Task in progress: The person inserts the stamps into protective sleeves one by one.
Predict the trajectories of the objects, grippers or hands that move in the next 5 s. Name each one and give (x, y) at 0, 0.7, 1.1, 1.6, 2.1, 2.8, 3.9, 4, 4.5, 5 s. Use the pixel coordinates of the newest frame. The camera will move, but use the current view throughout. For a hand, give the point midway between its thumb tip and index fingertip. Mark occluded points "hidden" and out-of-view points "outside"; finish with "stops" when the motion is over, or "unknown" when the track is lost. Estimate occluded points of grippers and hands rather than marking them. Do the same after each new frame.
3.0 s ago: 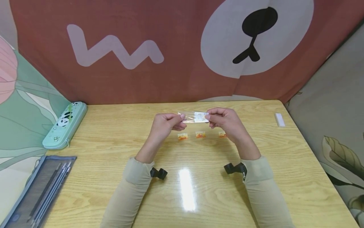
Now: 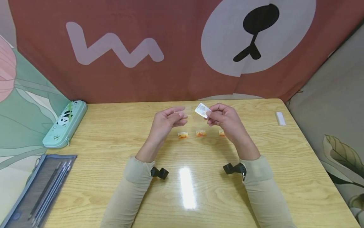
small white stamp: (203, 111) (202, 111) (201, 112) (199, 112) (199, 113) (198, 117) stops

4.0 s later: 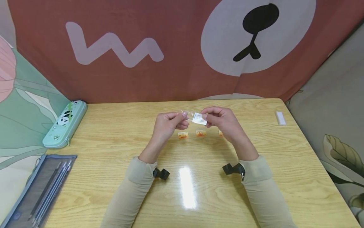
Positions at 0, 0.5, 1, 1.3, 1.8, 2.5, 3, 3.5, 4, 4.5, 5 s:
small white stamp: (200, 119) (199, 117) (200, 119) (201, 117) (201, 118) (202, 119) (202, 119) (202, 118) (202, 117) (204, 115) (205, 114)

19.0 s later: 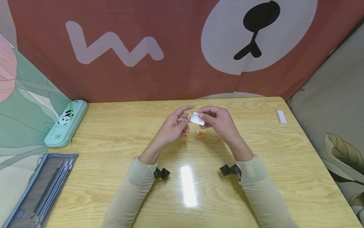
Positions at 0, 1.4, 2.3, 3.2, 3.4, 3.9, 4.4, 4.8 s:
small white stamp: (198, 119) (202, 113) (201, 112) (201, 112) (201, 114) (201, 115) (201, 113) (200, 118)

